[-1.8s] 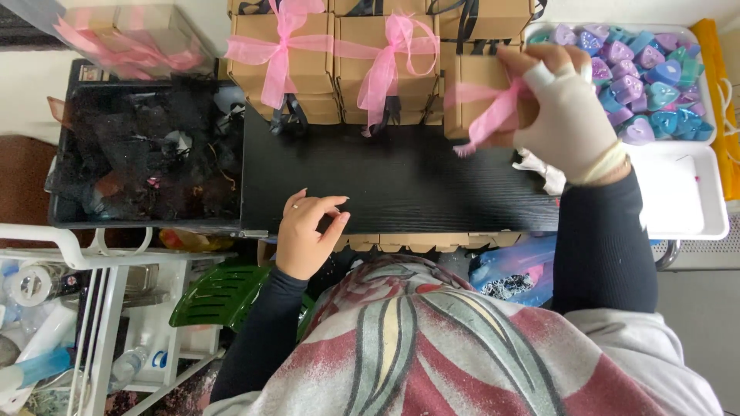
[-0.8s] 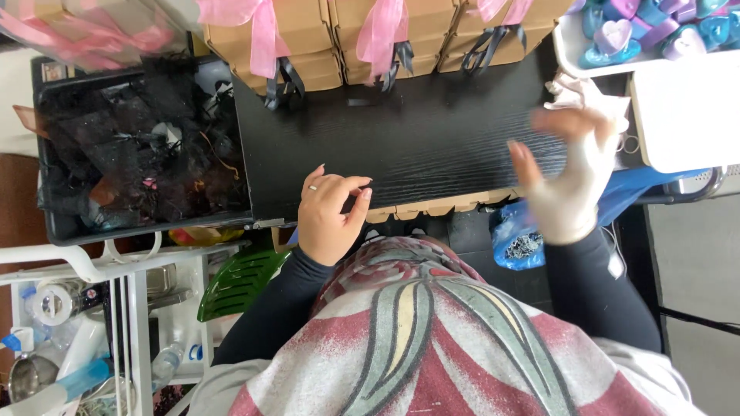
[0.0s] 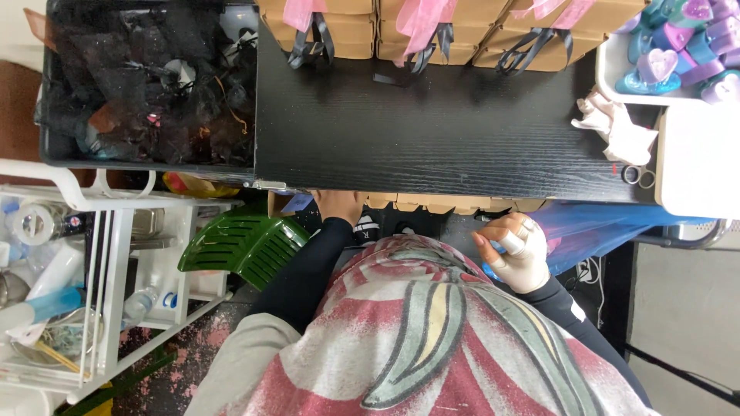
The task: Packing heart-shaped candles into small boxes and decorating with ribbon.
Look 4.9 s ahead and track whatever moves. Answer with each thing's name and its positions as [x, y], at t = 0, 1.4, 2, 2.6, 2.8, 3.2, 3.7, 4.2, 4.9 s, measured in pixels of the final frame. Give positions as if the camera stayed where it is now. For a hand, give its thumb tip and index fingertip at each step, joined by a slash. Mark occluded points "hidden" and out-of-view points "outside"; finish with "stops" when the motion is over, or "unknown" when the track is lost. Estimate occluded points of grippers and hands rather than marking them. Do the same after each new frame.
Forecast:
open cardboard box with lid flaps: hidden [406, 223] [489, 199] [483, 109] [548, 141] stops
blue plastic bag of shredded paper: [584, 235] [584, 235] [584, 235] [584, 235] [709, 289] [734, 308] outside outside outside
left hand: [365, 188]/[343, 169] [371, 215]/[370, 203] [426, 222]/[460, 191] [445, 143]/[454, 110] [470, 206]/[483, 201] [525, 274]/[534, 272] [518, 248]/[529, 246] [524, 265]/[546, 262] [520, 249]/[522, 240]
right hand: [474, 236]/[480, 237] [453, 224]/[437, 210] [551, 188]/[548, 166] [536, 251]/[547, 255] [507, 262]/[527, 253] [497, 264]/[500, 256] [530, 259]/[523, 247] [492, 250]/[501, 244] [546, 243]/[540, 229]

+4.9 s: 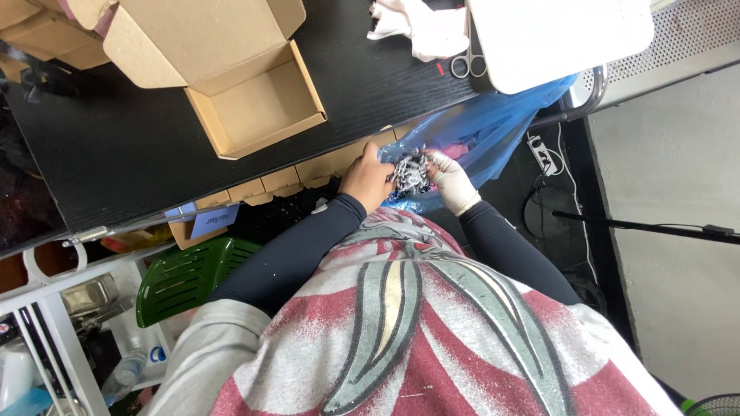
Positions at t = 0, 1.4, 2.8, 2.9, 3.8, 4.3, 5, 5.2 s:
clump of black and white shredded paper: [413, 173] [417, 170] [447, 167] [437, 182] [201, 189] [201, 160] [199, 119] [163, 98]
blue plastic bag of shredded paper: [465, 144] [455, 136] [430, 151] [433, 148] [372, 166] stops
left hand: [391, 185]/[390, 175] [388, 182]/[384, 175] [382, 192]/[388, 168] [380, 196]/[388, 174] [183, 121]/[236, 110] [203, 140]/[246, 120] [200, 116]/[235, 79] [194, 102]/[143, 51]
right hand: [424, 168]/[415, 157] [408, 183]/[416, 165] [446, 179]/[434, 161] [435, 197]/[419, 176] [192, 213]/[147, 148] [270, 93]/[267, 72] [179, 156]/[146, 65] [246, 158]/[250, 77]

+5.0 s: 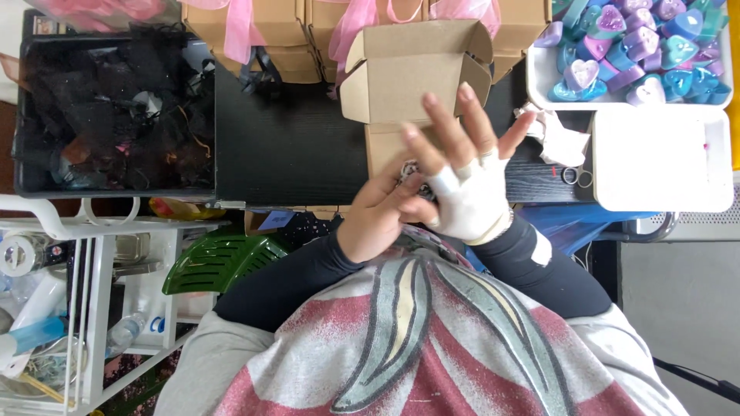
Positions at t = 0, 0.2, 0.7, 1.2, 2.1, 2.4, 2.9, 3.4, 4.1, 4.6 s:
clump of black and white shredded paper: [412, 177] [400, 157] [417, 160] [412, 161] [412, 175] [413, 174] [406, 176] [403, 175] [411, 176] [417, 184]
left hand: [409, 173]/[436, 150] [417, 166]/[408, 125] [420, 193]/[408, 151] [421, 225]/[401, 185] [408, 220]/[387, 192] [404, 227]/[395, 187] [402, 223]/[382, 194] [409, 218]/[388, 193] [401, 216]/[380, 204] [407, 223]/[388, 201]
right hand: [400, 205]/[401, 132] [432, 216]/[453, 155] [435, 217]/[451, 181] [417, 239]/[423, 178] [424, 241]/[440, 192] [428, 231]/[441, 176] [422, 232]/[431, 180] [409, 235]/[419, 184] [427, 227]/[445, 198] [432, 231]/[451, 199]

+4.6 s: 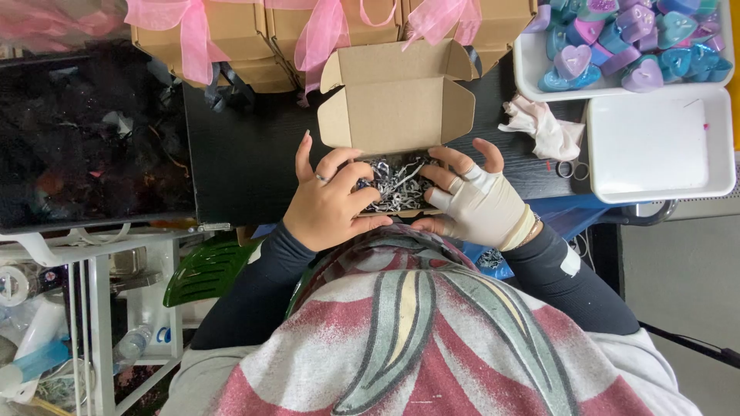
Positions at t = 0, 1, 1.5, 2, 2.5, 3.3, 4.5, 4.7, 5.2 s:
clump of black and white shredded paper: [397, 183] [403, 159] stops
crumpled white tissue: [545, 127] [590, 141] [552, 98] [504, 202] [458, 206] [409, 204] [432, 204] [435, 220] [439, 236]
lilac heart candle: [573, 61] [573, 61] [571, 55] [462, 179] [400, 189] [411, 221] [420, 215] [427, 225] [410, 228]
left hand: [389, 223]/[369, 203] [388, 205]/[339, 143] [394, 197]/[350, 142] [414, 201]/[420, 150] [393, 206]/[404, 161] [398, 236]/[381, 147] [425, 234]/[427, 188] [427, 243]/[437, 202] [418, 257]/[424, 207]
right hand: [415, 229]/[431, 195] [591, 116]/[595, 135] [550, 58]/[597, 59] [439, 197]/[483, 161] [449, 228]/[462, 166] [426, 240]/[412, 201] [449, 222]/[411, 173] [445, 237]/[401, 191] [425, 234]/[410, 241]

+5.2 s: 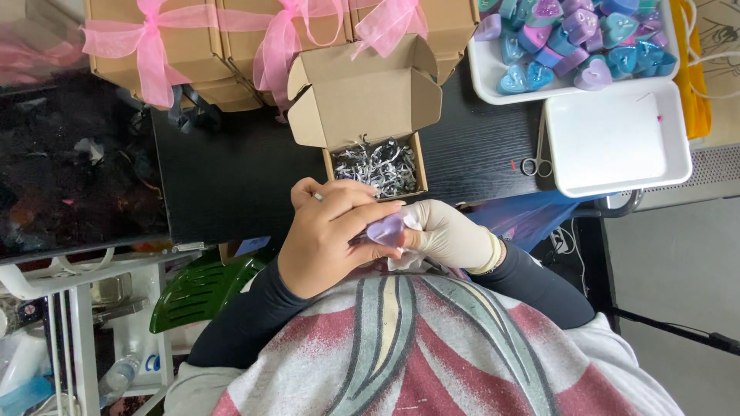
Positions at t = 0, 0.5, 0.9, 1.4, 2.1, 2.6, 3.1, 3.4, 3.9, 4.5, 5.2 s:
crumpled white tissue: [408, 235] [561, 132] hidden hidden [485, 173] [434, 223] [411, 201] [403, 208] [409, 224] [414, 187] [423, 241]
lilac heart candle: [386, 230] [297, 179] [304, 179] stops
purple glitter and green heart candle: hidden hidden hidden hidden [452, 153] [389, 189] [389, 220] [387, 229] [381, 199] [397, 220] [406, 233]
left hand: [395, 258]/[397, 208] [316, 192]/[291, 162] [319, 197]/[300, 169] [329, 201]/[296, 162] [361, 210]/[364, 178] [378, 205]/[390, 162] [372, 231]/[365, 180] [377, 240]/[365, 169] [371, 220]/[381, 178] [390, 243]/[391, 198] [404, 268]/[411, 212]
right hand: [402, 235]/[389, 243] [565, 89]/[579, 84] [563, 39]/[606, 38] [543, 22]/outside [438, 169]/[478, 142] [390, 239]/[420, 180] [406, 226]/[382, 201] [395, 229]/[388, 210] [389, 231]/[395, 226] [432, 197]/[409, 166] [428, 245]/[385, 219]

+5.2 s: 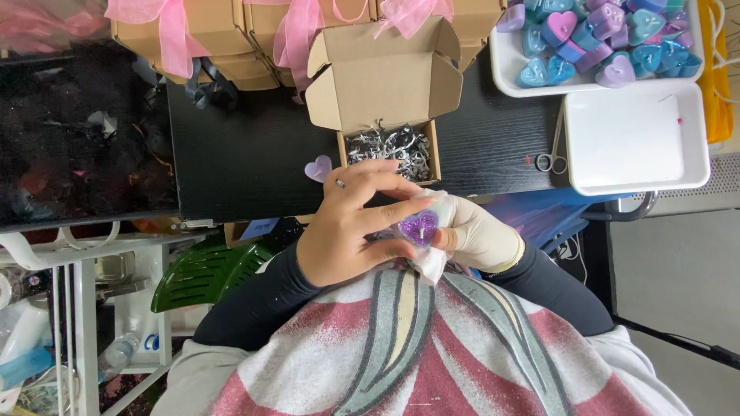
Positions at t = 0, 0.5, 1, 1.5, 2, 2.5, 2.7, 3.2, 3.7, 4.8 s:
crumpled white tissue: [434, 237] [482, 151] [452, 144] [476, 104] [506, 117] stops
purple glitter and green heart candle: [419, 226] [312, 187] [285, 176] [265, 174] [291, 182] stops
black organza pouch: hidden hidden hidden hidden hidden hidden hidden [51, 140] [84, 160] [63, 136]
left hand: [418, 261]/[428, 204] [337, 203]/[309, 165] [302, 191]/[281, 163] [282, 193]/[258, 160] [290, 208]/[260, 157] [103, 167]/[67, 145] [126, 172]/[103, 163] [38, 137]/[22, 120] [108, 164]/[99, 166] [101, 155]/outside
right hand: [443, 239]/[398, 212] [477, 185]/[497, 157] [454, 174]/[451, 140] [486, 124]/[480, 109] [452, 167]/[466, 137] [455, 151]/[446, 148] stops

